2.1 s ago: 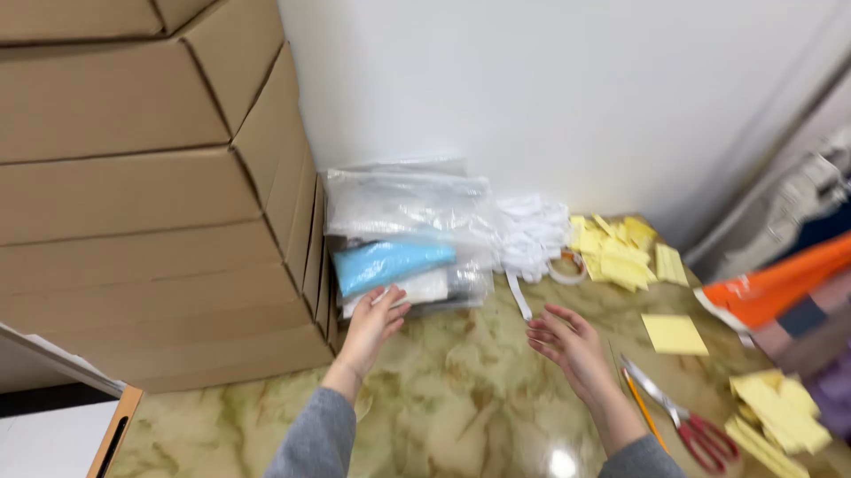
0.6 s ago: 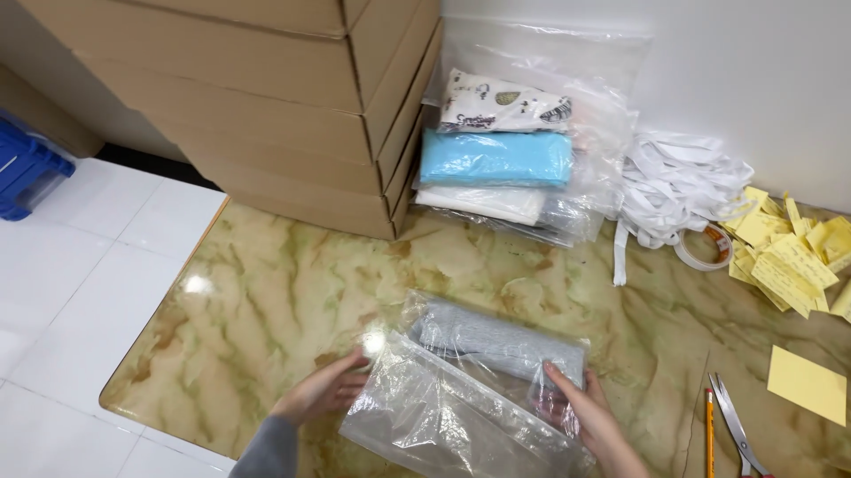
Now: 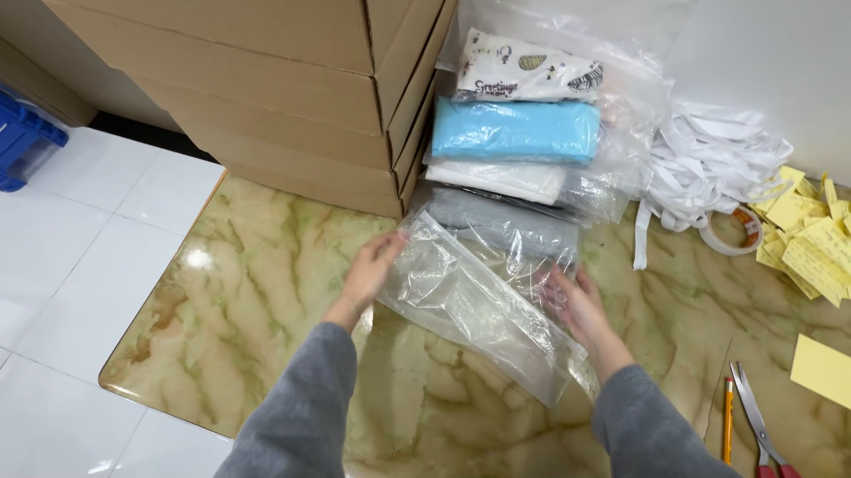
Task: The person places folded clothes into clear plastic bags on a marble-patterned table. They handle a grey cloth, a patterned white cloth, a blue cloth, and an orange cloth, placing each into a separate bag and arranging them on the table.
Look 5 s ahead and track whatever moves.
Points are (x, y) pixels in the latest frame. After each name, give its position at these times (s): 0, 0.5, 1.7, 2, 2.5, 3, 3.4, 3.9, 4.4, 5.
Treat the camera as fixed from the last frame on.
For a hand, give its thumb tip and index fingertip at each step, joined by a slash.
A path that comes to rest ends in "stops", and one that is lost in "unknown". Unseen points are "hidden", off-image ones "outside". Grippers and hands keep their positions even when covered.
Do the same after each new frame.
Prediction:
folded grey cloth: (503, 227) (491, 234) (489, 259) (489, 259) (489, 259) (489, 259) (489, 259) (489, 259) (500, 280) (515, 322)
clear plastic zip bag: (487, 292) (467, 315) (450, 369) (451, 371) (457, 351) (467, 368) (486, 373) (514, 398) (533, 391) (551, 385)
left hand: (402, 234)/(399, 238) (340, 401)/(356, 383) outside (465, 468)/(460, 462) (324, 425)/(315, 424) outside/(446, 467) outside outside (477, 317)/(476, 302) (459, 320)/(435, 291)
right hand: (555, 268)/(575, 271) (559, 447)/(567, 421) outside outside (583, 463)/(586, 455) outside outside (519, 472)/(527, 413) (510, 280)/(514, 296) (518, 310)/(514, 310)

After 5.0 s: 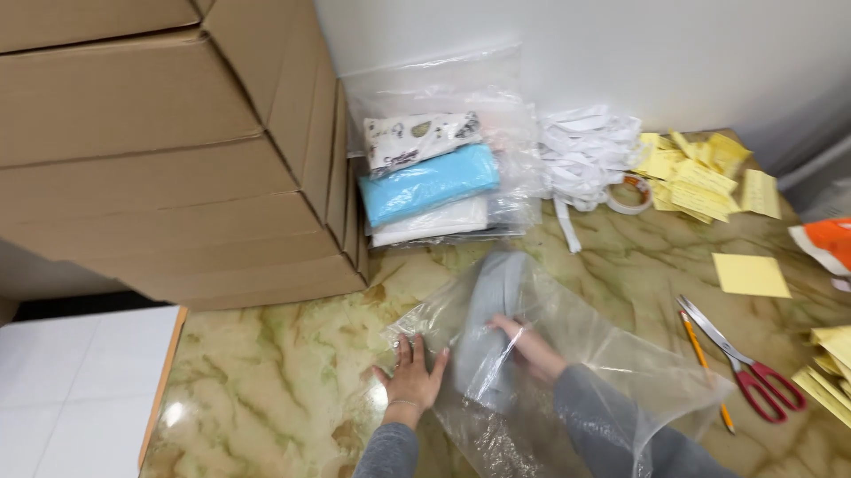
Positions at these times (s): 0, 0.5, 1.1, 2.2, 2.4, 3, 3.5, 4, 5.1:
folded grey cloth: (491, 329) outside outside (248, 330) (243, 330) stops
clear plastic zip bag: (545, 372) (530, 393) (502, 371) (502, 371) (502, 371) (502, 371) (534, 399) (499, 397) (509, 402)
left hand: (446, 349)/(417, 333) (476, 387)/(422, 338) outside (220, 334)/(228, 340) (235, 341)/(260, 360) (451, 458)/(458, 450) (419, 405)/(403, 366) outside/(409, 449) (471, 442)/(452, 396)
right hand: (490, 319)/(488, 320) outside outside (529, 375)/(515, 351) (503, 377)/(496, 361) outside outside (596, 421)/(619, 383) (503, 404)/(515, 366)

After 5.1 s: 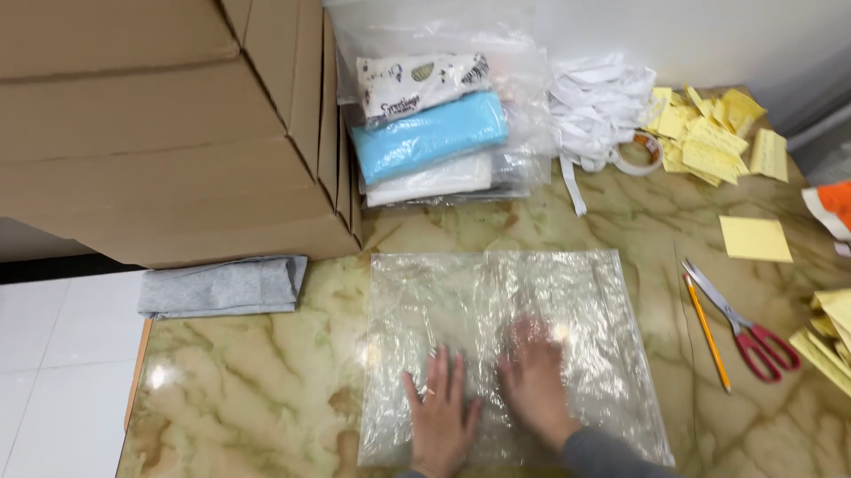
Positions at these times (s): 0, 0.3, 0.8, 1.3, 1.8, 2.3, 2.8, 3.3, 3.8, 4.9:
clear plastic zip bag: (505, 356) (509, 353) (509, 353) (489, 354) (504, 354) (501, 358) (500, 360) (485, 386) (476, 399) (441, 380)
left hand: (477, 393)/(459, 347) (425, 428)/(403, 389) (472, 451)/(454, 405) (676, 474)/(675, 456) (694, 433)/(693, 428) (675, 428)/(674, 427) (635, 410)/(635, 410) outside outside (445, 432)/(410, 392)
right hand: (505, 356)/(518, 319) (514, 436)/(521, 396) (697, 475)/(703, 464) (688, 441)/(683, 429) (699, 425)/(684, 417) (656, 414)/(653, 408) (655, 425)/(660, 422) (695, 378)/(688, 370) (604, 319)/(592, 315) (461, 291)/(481, 293)

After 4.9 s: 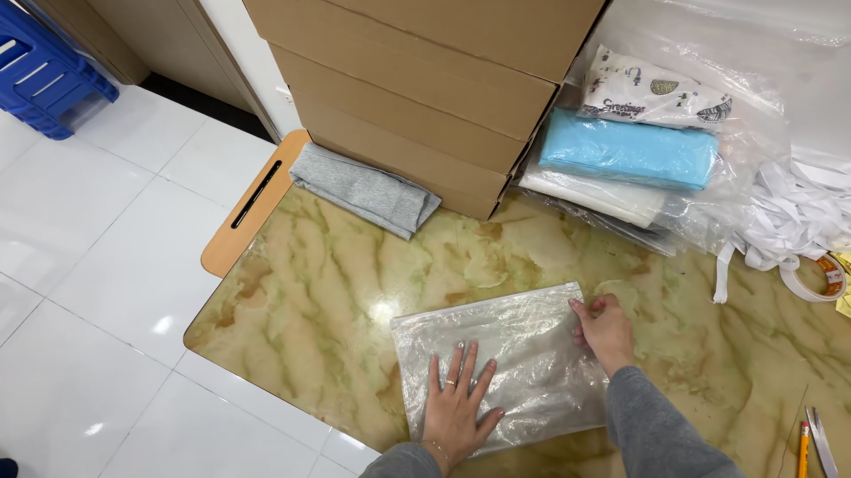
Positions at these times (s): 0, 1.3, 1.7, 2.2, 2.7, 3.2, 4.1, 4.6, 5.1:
clear plastic zip bag: (503, 365) (494, 367) (561, 314) (577, 274) stops
patterned white cloth: (657, 96) (657, 96) (657, 96) (657, 96) (657, 96) (675, 56) (807, 465) (561, 436) (483, 476)
clear plastic zip bag: (678, 66) (678, 66) (678, 66) (678, 66) (678, 66) (710, 50) (754, 342) (620, 386) (574, 456)
left hand: (508, 410)/(495, 358) (412, 356)/(404, 371) (498, 259)/(487, 246) (566, 282)/(564, 235) (563, 305)/(555, 270) (547, 295)/(545, 271) outside/(796, 421) (532, 409)/(552, 411) (462, 427)/(460, 417)
right hand: (573, 299)/(590, 312) (581, 340)/(591, 351) (643, 344)/(647, 359) (658, 299)/(663, 313) (693, 126)/(672, 136) (712, 46)/(706, 64) (758, 475)/(774, 448) (780, 456)/(710, 444) outside

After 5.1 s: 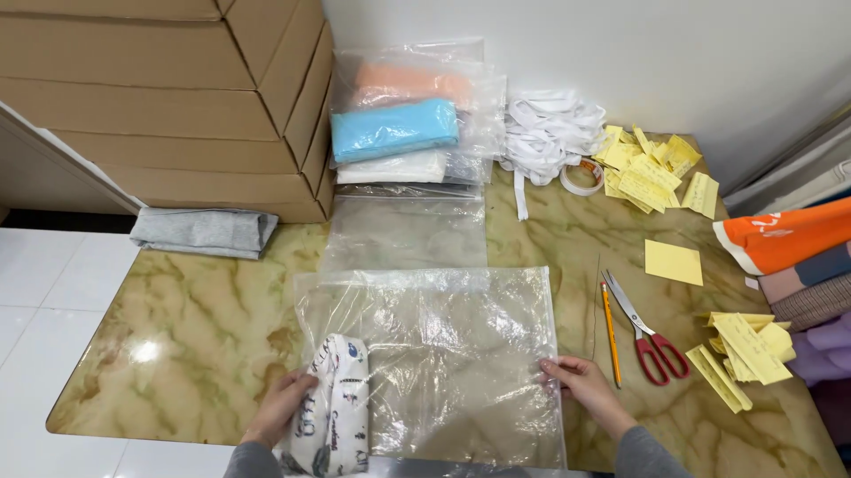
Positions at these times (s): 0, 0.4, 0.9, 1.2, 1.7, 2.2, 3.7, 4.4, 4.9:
patterned white cloth: (332, 405) (331, 382) (331, 382) (331, 382) (331, 382) (331, 382) (329, 391) (326, 391) (478, 333)
clear plastic zip bag: (428, 369) (424, 366) (428, 364) (422, 359) (411, 345) (417, 365) (444, 341) (435, 347) (427, 345)
left hand: (317, 378)/(320, 374) (458, 280)/(457, 255) (539, 264)/(539, 261) (523, 242)/(523, 246) (487, 223)/(491, 226) (566, 386)/(537, 357) (306, 388)/(289, 383) (293, 387)/(305, 387) (279, 363)/(284, 362)
right hand: (545, 366)/(538, 361) (542, 364)/(538, 346) (545, 270)/(546, 263) (533, 265)/(529, 269) (560, 426)/(553, 436) (564, 460)/(564, 463) (386, 346)/(367, 356) (312, 397)/(335, 352) (483, 310)/(476, 308)

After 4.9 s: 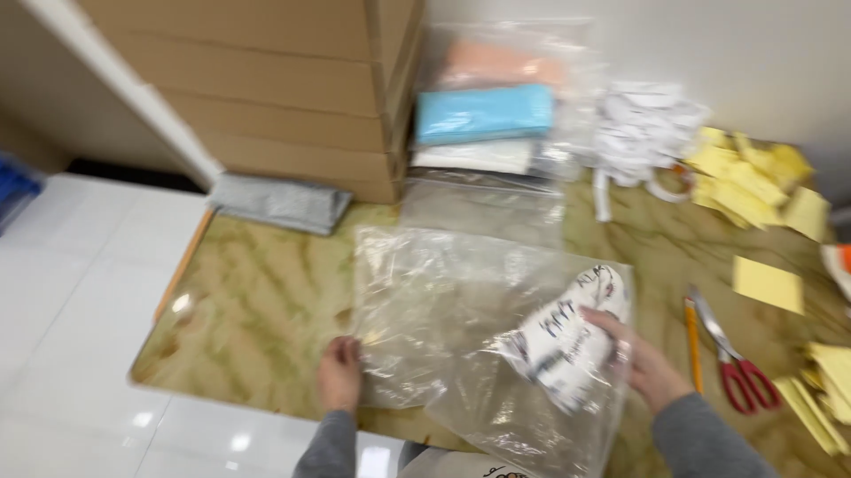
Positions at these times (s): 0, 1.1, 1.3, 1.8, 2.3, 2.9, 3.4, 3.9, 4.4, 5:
patterned white cloth: (565, 339) (482, 331) (383, 331) (230, 244) (249, 227) stops
clear plastic zip bag: (485, 339) (466, 330) (466, 330) (466, 330) (466, 330) (466, 330) (455, 339) (480, 348) (498, 367) (490, 343)
left hand: (349, 342)/(352, 341) (459, 330)/(470, 304) (378, 327)/(393, 307) (234, 236)/(240, 237) (257, 226)/(262, 238) (271, 243)/(265, 253) (462, 347)/(462, 320) (363, 405)/(352, 411) (374, 427)/(362, 435) (379, 253)/(376, 266)
right hand: (576, 316)/(563, 311) (459, 308)/(462, 281) (358, 303)/(365, 288) (358, 272)/(361, 266) (444, 292)/(442, 294) (564, 332)/(552, 329) (546, 425)/(578, 443) (617, 403)/(627, 427) (627, 421)/(643, 434) (597, 285)/(610, 300)

